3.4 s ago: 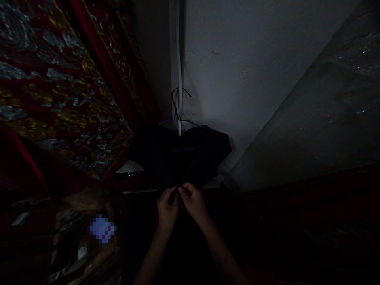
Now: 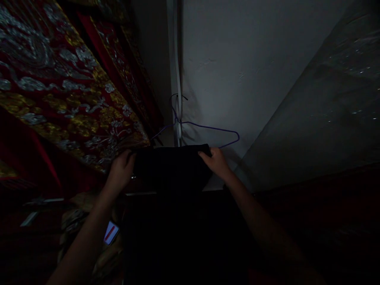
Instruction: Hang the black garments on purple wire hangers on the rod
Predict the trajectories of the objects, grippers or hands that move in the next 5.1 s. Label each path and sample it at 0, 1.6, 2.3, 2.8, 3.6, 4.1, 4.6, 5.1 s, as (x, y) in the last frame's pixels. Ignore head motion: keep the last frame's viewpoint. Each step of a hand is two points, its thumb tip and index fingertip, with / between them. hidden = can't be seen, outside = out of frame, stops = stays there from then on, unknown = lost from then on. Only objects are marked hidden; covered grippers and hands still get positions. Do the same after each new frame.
black garment: (177, 194) (190, 188) (187, 202) (193, 192) (181, 186) (174, 183) (180, 183) (182, 185)
purple wire hanger: (178, 123) (175, 120) (164, 165) (202, 125) (183, 121) stops
left hand: (137, 155)/(138, 158) (152, 136)/(154, 134) (187, 156)/(196, 160) unknown
right hand: (199, 152)/(204, 160) (247, 124)/(226, 133) (196, 158)/(193, 148) (252, 145)/(249, 145) (213, 172)/(213, 174) (179, 187)/(180, 193) (179, 188)/(179, 197) (184, 146)/(183, 155)

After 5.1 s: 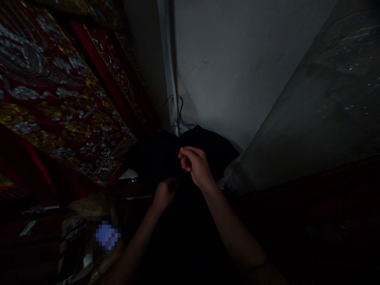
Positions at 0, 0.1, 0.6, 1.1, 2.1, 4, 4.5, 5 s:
black garment: (181, 187) (180, 188) (180, 186) (175, 180) (189, 212) (201, 203) (192, 200) (204, 201)
purple wire hanger: (180, 123) (180, 123) (180, 123) (180, 123) (180, 123) (180, 123) (182, 128) (200, 117)
left hand: (179, 185)/(179, 183) (174, 167)/(174, 158) (167, 153)/(167, 154) unknown
right hand: (181, 148)/(180, 157) (179, 152)/(178, 162) (178, 162)/(179, 170) (181, 186)/(183, 196) (191, 150)/(186, 146) (223, 135)/(220, 139) (237, 140)/(223, 146) (250, 159)/(245, 156)

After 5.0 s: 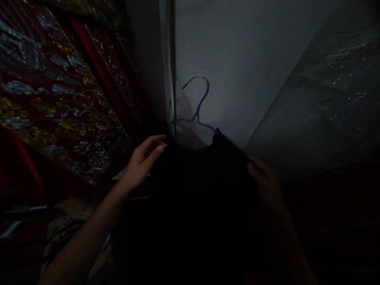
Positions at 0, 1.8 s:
black garment: (196, 202) (178, 198)
purple wire hanger: (196, 120) (172, 125)
left hand: (163, 146)/(166, 137) (169, 181)/(168, 179)
right hand: (242, 162)/(237, 159) (225, 148)/(219, 145)

